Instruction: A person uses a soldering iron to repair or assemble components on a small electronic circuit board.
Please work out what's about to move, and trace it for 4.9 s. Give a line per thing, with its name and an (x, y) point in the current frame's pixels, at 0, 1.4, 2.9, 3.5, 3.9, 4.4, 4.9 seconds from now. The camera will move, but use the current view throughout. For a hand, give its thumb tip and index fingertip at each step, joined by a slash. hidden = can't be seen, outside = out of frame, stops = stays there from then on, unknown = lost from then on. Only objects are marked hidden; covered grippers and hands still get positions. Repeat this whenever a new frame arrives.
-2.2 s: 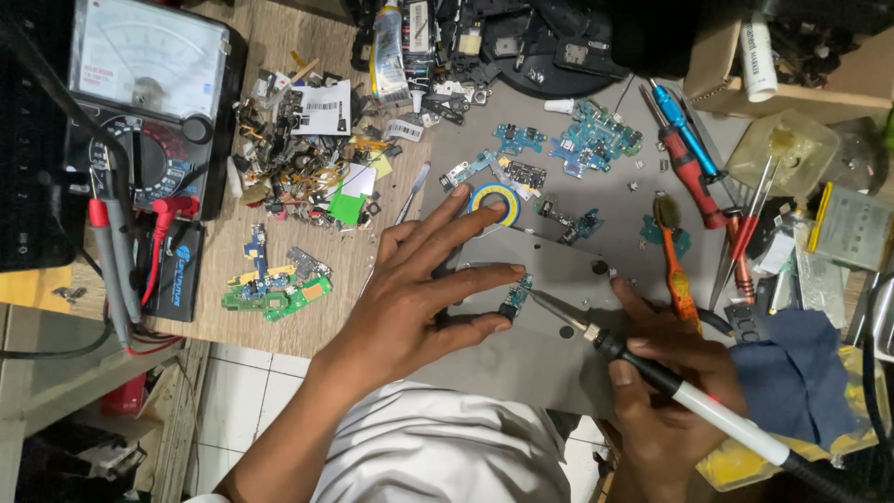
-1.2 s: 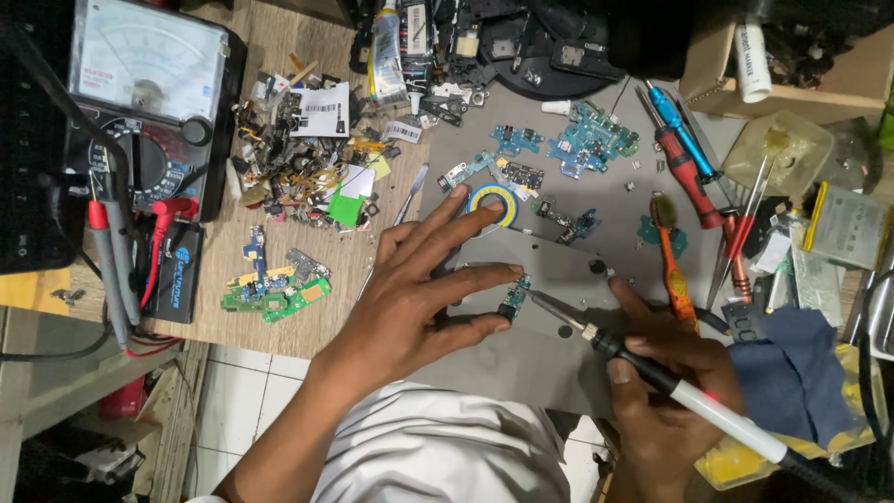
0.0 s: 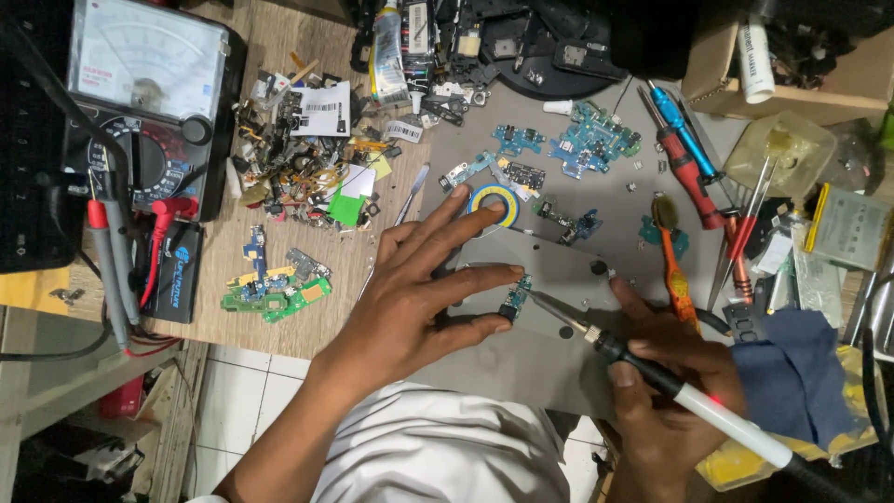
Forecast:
soldering iron with white and black handle: (670, 387) (691, 396) (664, 412) (638, 421) stops
right hand: (625, 362)/(639, 349) (648, 381)/(671, 358) (627, 390)/(647, 377) (600, 397)/(617, 372) (596, 397)/(611, 370) stops

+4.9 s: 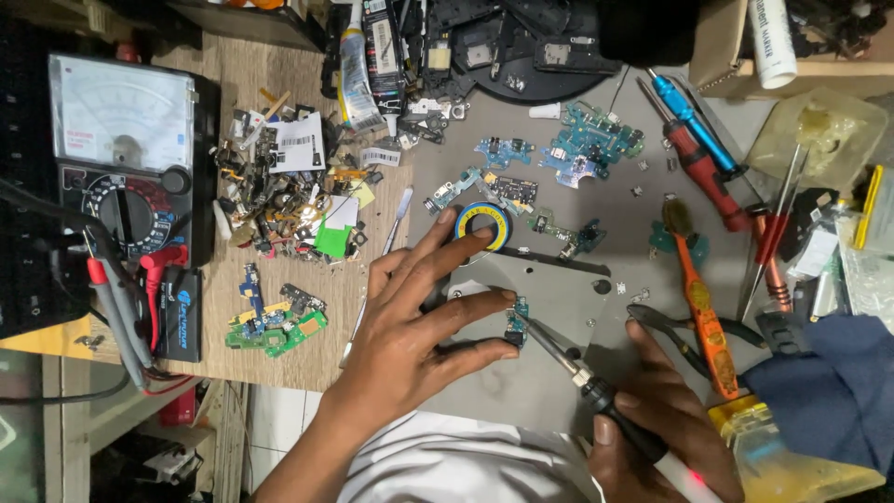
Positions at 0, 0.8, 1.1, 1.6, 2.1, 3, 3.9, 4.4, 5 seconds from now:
soldering iron with white and black handle: (652, 450) (651, 450) (653, 450) (657, 451) (655, 449) (654, 449) (663, 454) (661, 456) (674, 452)
right hand: (609, 425)/(623, 396) (607, 426)/(622, 398) (608, 425)/(621, 396) (613, 424)/(632, 398) (609, 423)/(626, 396) (609, 422)/(621, 394) (614, 427)/(636, 406) (614, 418)/(630, 407) (626, 416)/(641, 403)

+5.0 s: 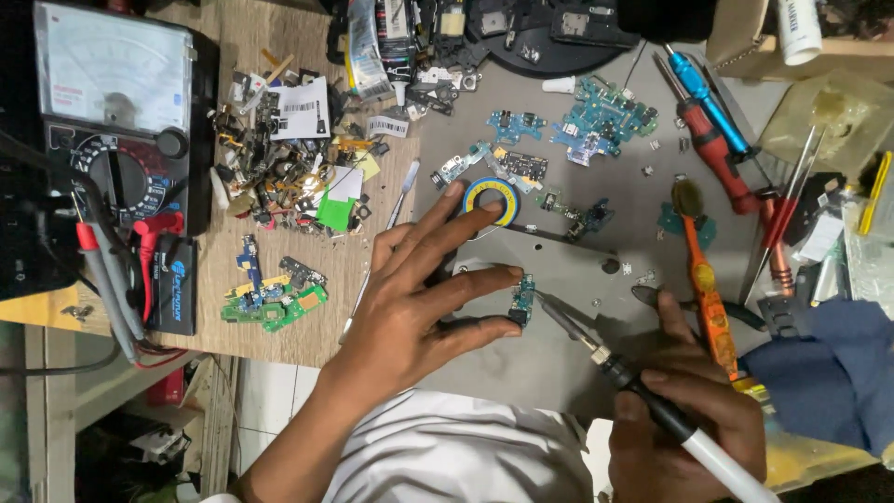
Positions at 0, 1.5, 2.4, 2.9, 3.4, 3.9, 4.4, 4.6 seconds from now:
soldering iron with white and black handle: (679, 428) (702, 376) stops
right hand: (632, 392)/(646, 380) (646, 352)/(667, 330) stops

